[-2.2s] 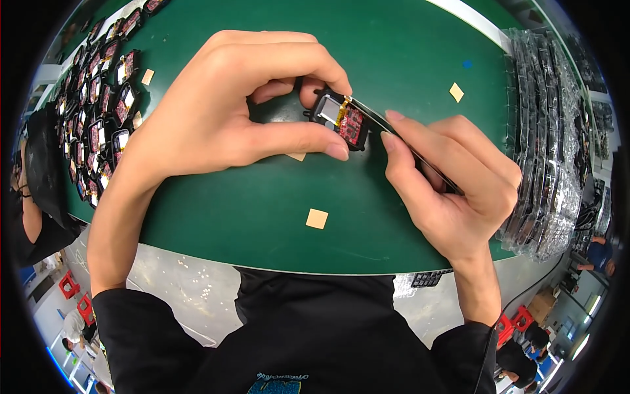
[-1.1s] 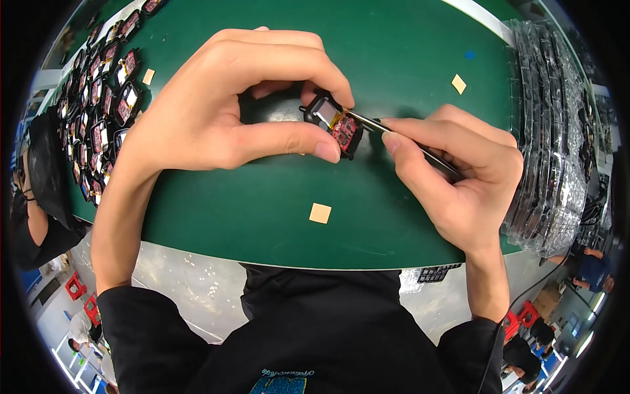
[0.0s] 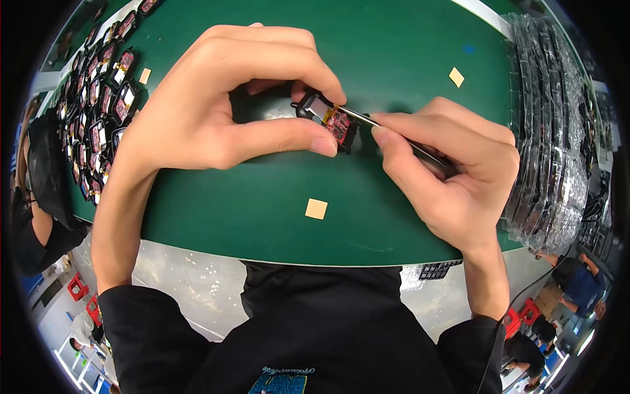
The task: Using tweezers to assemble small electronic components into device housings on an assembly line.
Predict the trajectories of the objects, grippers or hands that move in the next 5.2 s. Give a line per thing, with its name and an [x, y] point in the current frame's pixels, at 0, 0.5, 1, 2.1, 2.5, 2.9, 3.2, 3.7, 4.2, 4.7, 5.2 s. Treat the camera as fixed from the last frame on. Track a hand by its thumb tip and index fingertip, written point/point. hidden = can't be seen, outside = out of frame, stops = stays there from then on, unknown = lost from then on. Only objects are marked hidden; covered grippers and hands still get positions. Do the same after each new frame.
metal tweezers: [396, 138] [395, 138] [395, 139] [386, 104] [381, 108] [388, 121] [382, 118] [417, 90] [421, 101] [411, 131] [408, 126]
black watch housing with red circuit board: [327, 119] [325, 118] [322, 122] [537, 30] [579, 81] [584, 91] stops
black watch housing with red circuit board: hidden hidden hidden hidden hidden hidden outside [299, 46] [343, 65] [349, 104] [358, 105]
left hand: [309, 158]/[333, 99] [307, 154]/[330, 99] [308, 157]/[333, 101] [461, 44]/outside [563, 69]/[568, 59] outside outside [299, 62]/[324, 18] [322, 106]/[341, 47] [313, 144]/[346, 80] [313, 140]/[348, 76]
right hand: [389, 136]/[380, 121] [389, 135]/[380, 119] [386, 137]/[381, 125] [382, 106]/[382, 90] [375, 109]/[372, 95] [383, 120]/[377, 106] [376, 116]/[374, 102] [411, 90]/[406, 80] [417, 100]/[412, 86] [403, 126]/[399, 118] [399, 118]/[394, 106]

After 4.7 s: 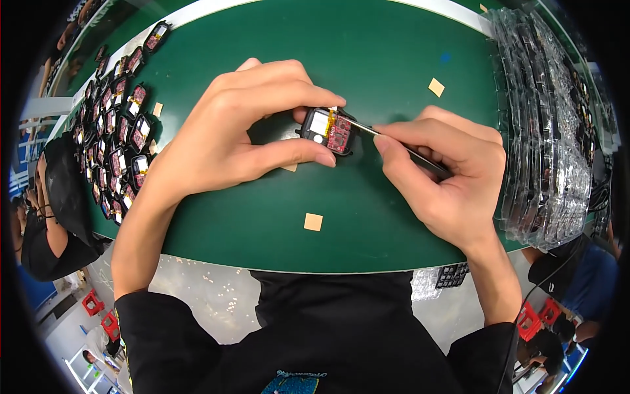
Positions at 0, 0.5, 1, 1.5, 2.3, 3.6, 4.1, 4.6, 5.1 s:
metal tweezers: [396, 145] [393, 141] [394, 140] [399, 141] [393, 145] [394, 135] [389, 140] [404, 126] [403, 127]
black watch housing with red circuit board: [100, 52] [100, 52] [100, 52] [100, 52] [100, 52] [100, 52] outside [309, 82] [319, 87]
left hand: [310, 165]/[334, 104] [310, 161]/[335, 101] [311, 153]/[326, 100] [305, 171]/[317, 103] [302, 175]/[319, 108] unknown
right hand: [388, 141]/[384, 134] [384, 135]/[378, 124] [384, 136]/[375, 115] [393, 142]/[384, 125] [385, 141]/[380, 129] [384, 132]/[383, 117] [380, 134]/[378, 119] [396, 121]/[396, 111] [395, 124]/[397, 115]

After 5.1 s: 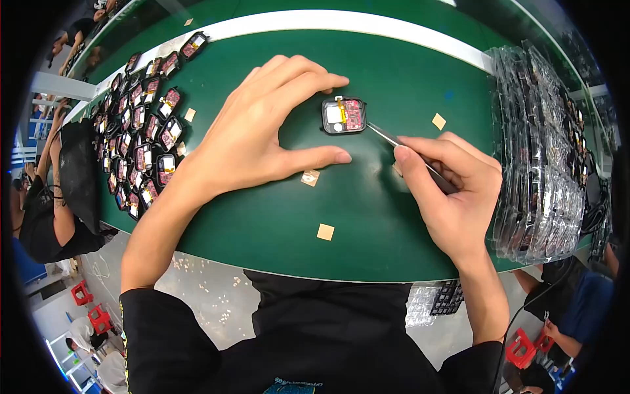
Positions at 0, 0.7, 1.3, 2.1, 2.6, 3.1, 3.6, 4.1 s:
metal tweezers: [411, 156] [400, 175] [399, 175] [399, 178] [399, 179] [396, 182] [395, 180] [391, 180]
black watch housing with red circuit board: [344, 115] [341, 160] [345, 157] [338, 165] stops
left hand: [329, 151]/[344, 87] [322, 196]/[343, 136] [323, 193]/[342, 133] [316, 207]/[334, 141] [320, 203]/[337, 148] [320, 196]/[337, 144] stops
right hand: [404, 152]/[406, 144] [394, 171]/[390, 164] [395, 172]/[389, 153] [395, 180]/[386, 165] [392, 180]/[385, 167] [391, 179]/[383, 166] [390, 178]/[385, 164] [386, 180]/[380, 166]

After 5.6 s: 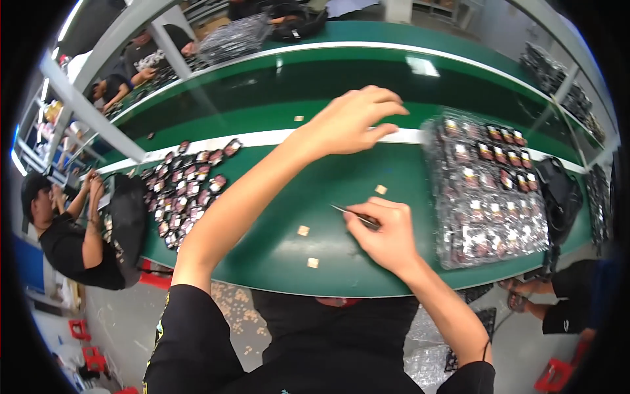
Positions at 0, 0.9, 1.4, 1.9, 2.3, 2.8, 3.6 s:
black watch housing with red circuit board: [232, 148] [310, 202] [318, 212] [318, 212] [320, 210] [317, 212] [317, 217]
left hand: [392, 131]/[400, 114] [313, 223]/[314, 186] [312, 234]/[325, 200] [312, 238]/[320, 201] [311, 232]/[319, 200] [307, 234]/[319, 201] [309, 239]/[319, 208]
right hand: [349, 215]/[347, 208] [354, 203]/[352, 204] [355, 218]/[351, 211] [353, 218]/[348, 211] [352, 220]/[345, 207] [352, 217]/[346, 210] [349, 223]/[343, 216]

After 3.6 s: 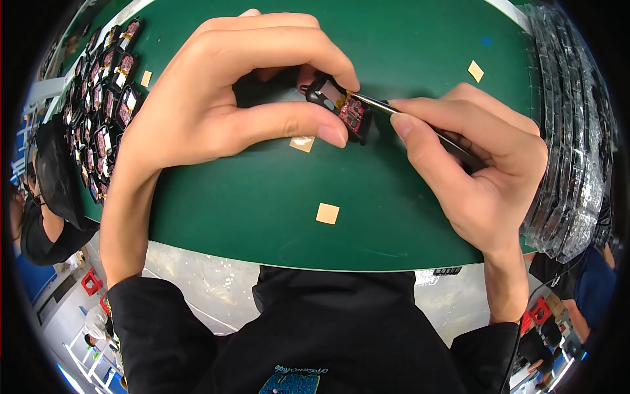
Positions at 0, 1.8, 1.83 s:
metal tweezers: [419, 126] [397, 91] [402, 91]
right hand: [411, 129]/[402, 111] [395, 91]/[393, 78] [397, 93]/[395, 82]

